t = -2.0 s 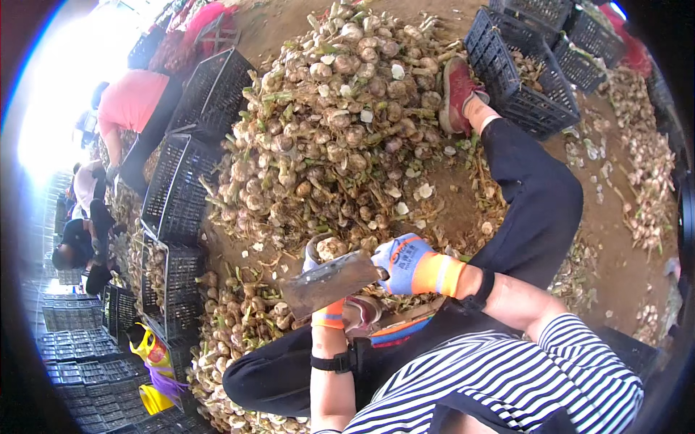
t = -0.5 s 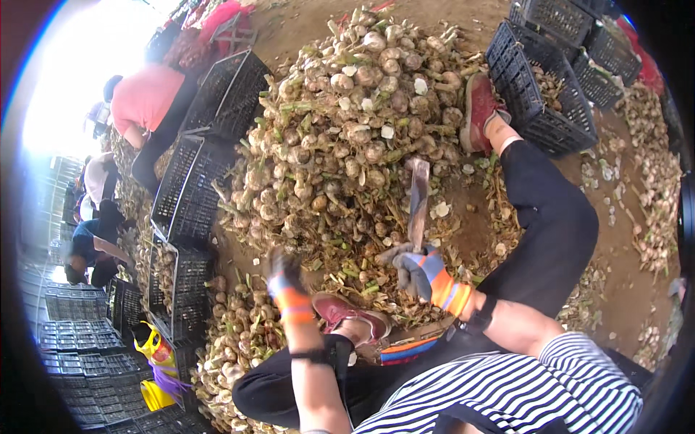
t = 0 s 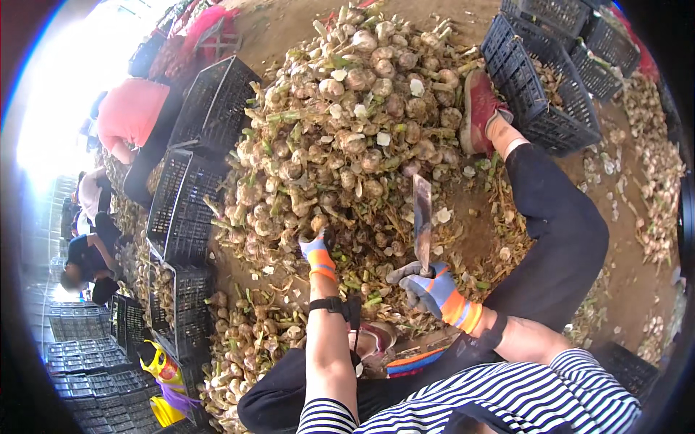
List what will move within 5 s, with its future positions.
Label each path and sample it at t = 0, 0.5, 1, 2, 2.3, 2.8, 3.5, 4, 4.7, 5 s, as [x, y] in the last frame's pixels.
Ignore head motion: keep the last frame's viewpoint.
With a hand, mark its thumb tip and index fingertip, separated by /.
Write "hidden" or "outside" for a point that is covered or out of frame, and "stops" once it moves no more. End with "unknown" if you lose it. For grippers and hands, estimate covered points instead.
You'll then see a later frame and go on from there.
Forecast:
metal cleaver: [422, 221] [373, 257] [347, 344] [357, 286] [346, 348] [369, 263] [366, 259] [417, 224] [433, 214] [358, 277]
garlic bulb: [318, 225] [327, 247] [344, 303] [344, 319] [348, 311] [349, 322] [327, 316] [231, 401] hidden hidden
garlic bulb: hidden hidden hidden hidden hidden hidden hidden hidden [320, 217] [326, 278]
left hand: [319, 227]/[307, 221] [340, 247]/[323, 235] [355, 307]/[336, 292] [362, 317]/[337, 307] [359, 317]/[341, 301] [365, 319]/[344, 309] [349, 317]/[333, 304] [240, 360]/[239, 356] [332, 225]/[311, 213] [335, 282]/[324, 266]
right hand: [403, 283]/[394, 281] [406, 292]/[407, 283] [404, 333]/[400, 319] [405, 303]/[406, 294] [405, 338]/[398, 323] [408, 291]/[411, 288] [397, 299]/[397, 296] [398, 284]/[391, 286] [409, 274]/[400, 272] [393, 308]/[397, 300]

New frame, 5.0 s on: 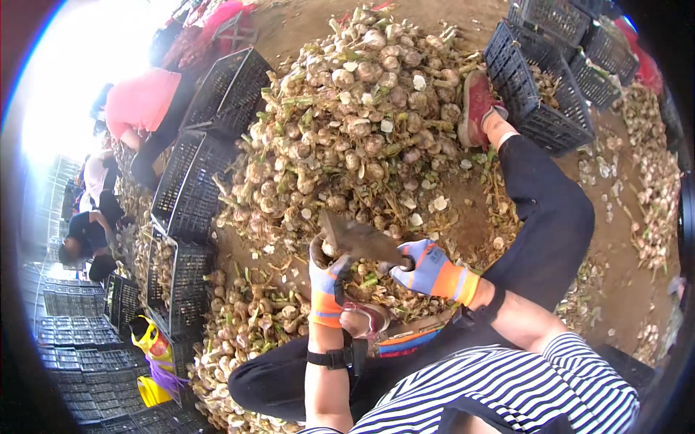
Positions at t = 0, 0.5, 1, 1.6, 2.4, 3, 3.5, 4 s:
metal cleaver: [361, 240] [344, 307] [343, 300] [342, 306] [372, 229] [401, 227] [425, 197] [393, 204]
garlic bulb: [330, 246] [342, 269] [354, 270] [354, 269] [317, 280] [232, 333] hidden hidden
garlic bulb: hidden hidden hidden hidden hidden hidden [328, 197] [329, 241]
left hand: [338, 250]/[329, 235] [339, 272]/[334, 257] [339, 276]/[352, 262] [355, 272]/[347, 254] [333, 277]/[322, 265] [241, 329]/[234, 322] [350, 209]/[333, 194] [337, 243]/[328, 224]
right hand: [392, 271]/[396, 266] [400, 304]/[398, 290] [401, 300]/[396, 285] [402, 305]/[396, 289] [393, 280]/[384, 283] [401, 271]/[398, 277] [409, 253]/[401, 255] [398, 260]/[390, 259]

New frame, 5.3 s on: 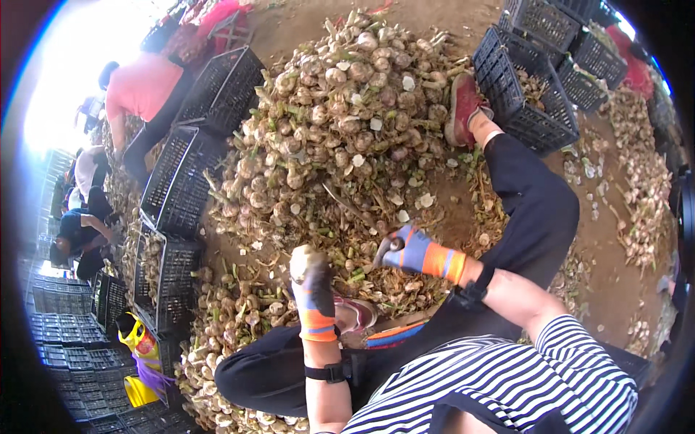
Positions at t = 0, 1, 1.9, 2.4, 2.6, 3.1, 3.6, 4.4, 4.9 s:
metal cleaver: [354, 210] [494, 157] [475, 161] [475, 167] [467, 170] [481, 169] [490, 170] [345, 278] [342, 281]
garlic bulb with stalk: hidden [336, 263] [377, 244] [369, 200] [365, 174] hidden hidden hidden hidden
left hand: [317, 259]/[308, 248] [347, 262]/[333, 257] [386, 249]/[369, 234] [352, 240]/[341, 231] [372, 164]/[369, 151] [372, 108]/[370, 99] [350, 246]/[327, 240] [333, 249]/[338, 242] [347, 262]/[339, 250]
right hand: [386, 258]/[382, 260] [455, 203]/[443, 202] [439, 210]/[426, 210] [438, 212]/[426, 210] [431, 210]/[418, 208] [451, 206]/[436, 205] [452, 209]/[437, 210] [398, 275]/[398, 268] [395, 277]/[389, 264]

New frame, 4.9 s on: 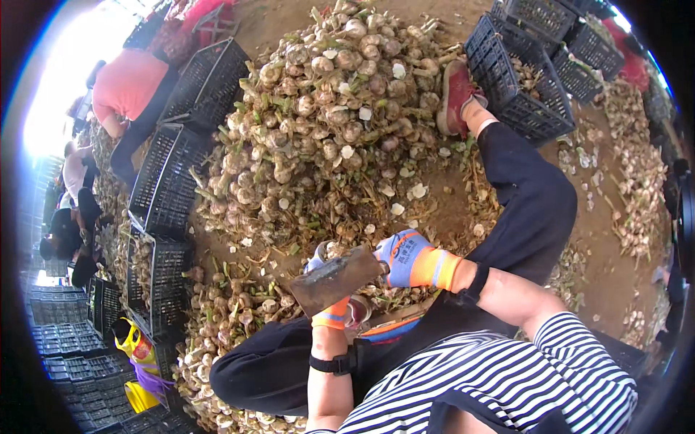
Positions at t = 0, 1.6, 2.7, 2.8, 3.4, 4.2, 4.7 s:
metal cleaver: [335, 280] [427, 166] [328, 278] [328, 279] [334, 276] [394, 184] [405, 179]
garlic bulb: hidden hidden [333, 244] [334, 244] [338, 246] [191, 320] hidden
left hand: [339, 259]/[330, 247] [389, 267]/[375, 251] [312, 233]/[327, 238] [312, 234]/[327, 240] [328, 248]/[334, 241] [194, 327]/[195, 307] [321, 254]/[313, 257]
right hand: [389, 274]/[382, 260] [401, 222]/[390, 222] [387, 275]/[387, 266] [388, 275]/[386, 267] [391, 276]/[385, 264] [385, 241]/[380, 243] [391, 234]/[383, 233]

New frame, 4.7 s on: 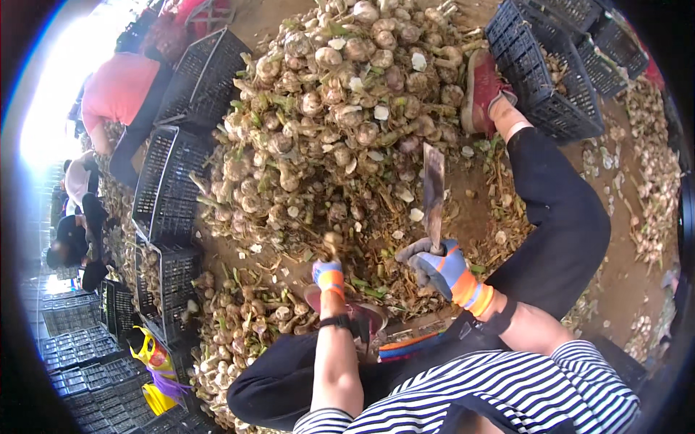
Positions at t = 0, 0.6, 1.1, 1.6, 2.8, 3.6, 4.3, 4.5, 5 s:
metal cleaver: [433, 193] [386, 216] [347, 304] [351, 306] [432, 193] [433, 192] [423, 195] [429, 194] [445, 187]
garlic bulb: hidden [344, 247] [354, 260] [360, 261] hidden hidden hidden hidden hidden
left hand: [336, 255]/[327, 258] [348, 248]/[341, 238] [361, 266]/[340, 246] [369, 269]/[349, 250] [333, 205]/[330, 204] [330, 231]/[328, 229] [256, 237]/[255, 241] [335, 231]/[315, 233] [343, 230]/[327, 229]
right hand: [416, 256]/[406, 254] [410, 266]/[402, 258] [408, 304]/[407, 288] [411, 303]/[407, 288] [413, 258]/[403, 257] [411, 258]/[401, 257] [403, 261]/[395, 260] [407, 257]/[397, 255] [418, 250]/[408, 247]

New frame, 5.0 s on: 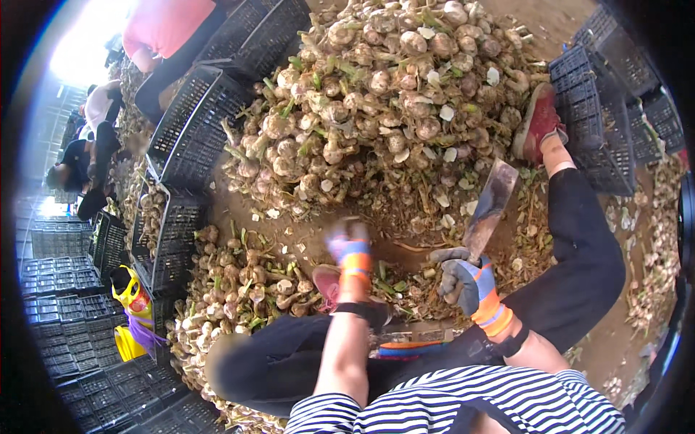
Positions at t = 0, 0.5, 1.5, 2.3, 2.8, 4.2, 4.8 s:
metal cleaver: [490, 206] [465, 209] [466, 213] [458, 213] [462, 210] [470, 216] [425, 223]
garlic bulb: hidden hidden hidden hidden hidden [350, 259] [389, 292]
left hand: [365, 224]/[347, 220] [339, 229]/[317, 227] [360, 245]/[350, 230] [347, 221]/[331, 209] [412, 263]/[397, 241] [360, 255]/[353, 254] [404, 303]/[394, 270]
right hand: [450, 263]/[440, 258] [432, 265]/[420, 262] [435, 270]/[425, 268] [429, 268]/[419, 266] [438, 261]/[433, 257] [437, 272]/[429, 268] [399, 289]/[390, 280]

